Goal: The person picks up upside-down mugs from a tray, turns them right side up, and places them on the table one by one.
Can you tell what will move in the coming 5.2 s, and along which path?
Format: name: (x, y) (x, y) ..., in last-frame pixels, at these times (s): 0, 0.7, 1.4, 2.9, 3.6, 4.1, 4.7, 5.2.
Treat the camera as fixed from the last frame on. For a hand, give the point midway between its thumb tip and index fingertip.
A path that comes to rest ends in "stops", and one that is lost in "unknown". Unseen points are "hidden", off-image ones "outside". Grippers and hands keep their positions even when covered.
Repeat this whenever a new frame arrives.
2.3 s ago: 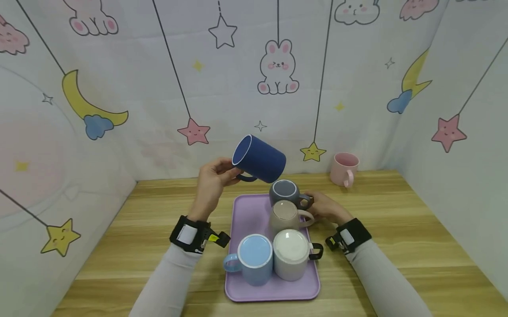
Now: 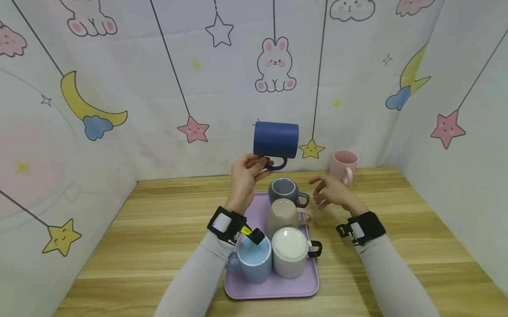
dark navy blue mug: (276, 141) (286, 140) (291, 144) (294, 145) (296, 145) (305, 145) (316, 140) (318, 145)
left hand: (261, 158) (269, 158) (280, 165) (237, 184) (230, 210) (231, 214) stops
right hand: (306, 189) (294, 163) (295, 163) (301, 163) (302, 163) (311, 162) (317, 156) (317, 160)

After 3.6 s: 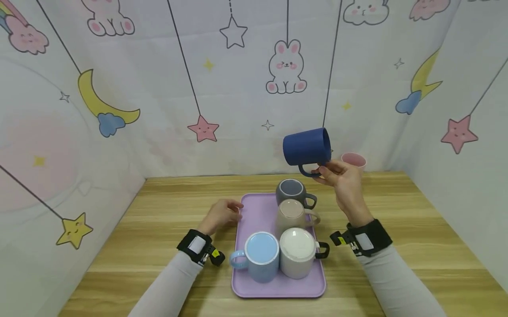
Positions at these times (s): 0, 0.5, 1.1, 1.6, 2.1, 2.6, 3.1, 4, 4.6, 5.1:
dark navy blue mug: (307, 147) (316, 147) (327, 142) (328, 147) (327, 154) (323, 161) (320, 167) (316, 169) stops
right hand: (313, 164) (322, 164) (327, 158) (327, 163) (327, 168) (324, 173) (322, 177) (315, 178) stops

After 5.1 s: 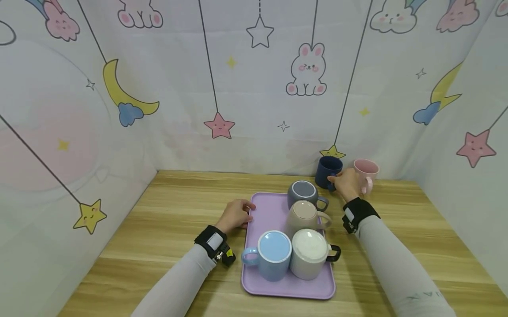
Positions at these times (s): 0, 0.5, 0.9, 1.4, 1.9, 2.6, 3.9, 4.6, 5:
right hand: (325, 180) (326, 180) (328, 180) (328, 179) (332, 170) (322, 196) (312, 208) stops

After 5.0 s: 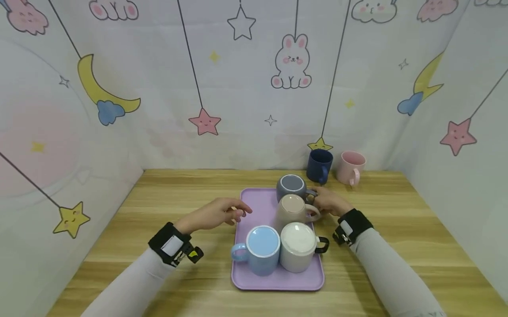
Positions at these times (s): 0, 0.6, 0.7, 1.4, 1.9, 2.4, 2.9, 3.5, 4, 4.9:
light blue mug: (263, 249) (263, 249) (263, 249) (262, 248) (256, 228) (260, 206) (269, 185) (280, 169) (289, 162) (297, 156)
left hand: (243, 214) (243, 242) (242, 245) (239, 246) (234, 225) (238, 205) (246, 188) (257, 176) (266, 173) (275, 168)
right hand: (302, 200) (304, 200) (304, 200) (302, 199) (302, 200) (302, 201) (302, 202) (301, 201) (302, 201) (302, 180)

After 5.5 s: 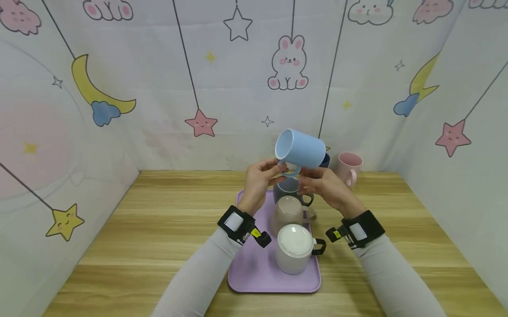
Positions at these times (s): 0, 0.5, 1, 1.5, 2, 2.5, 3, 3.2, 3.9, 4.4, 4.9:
light blue mug: (301, 150) (302, 148) (295, 150) (288, 150) (286, 151) (286, 151) (295, 145) (297, 144) (296, 151) (290, 157) (289, 163)
left hand: (279, 163) (282, 164) (282, 171) (284, 173) (283, 176) (263, 182) (235, 206) (234, 207) (234, 208) stops
right hand: (294, 177) (293, 174) (297, 171) (296, 165) (296, 167) (297, 168) (304, 163) (304, 161) (300, 161) (294, 166) (291, 171)

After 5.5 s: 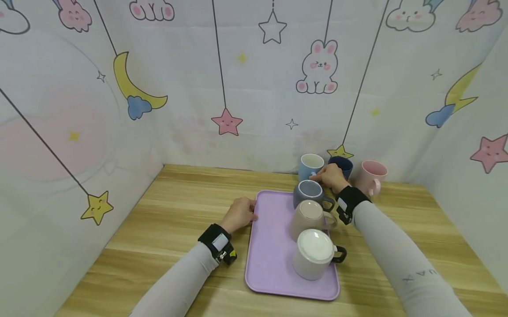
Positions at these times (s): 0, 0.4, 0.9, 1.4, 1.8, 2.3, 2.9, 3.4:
right hand: (307, 179) (307, 178) (311, 177) (315, 176) (321, 180) (323, 185) (322, 195) (320, 200)

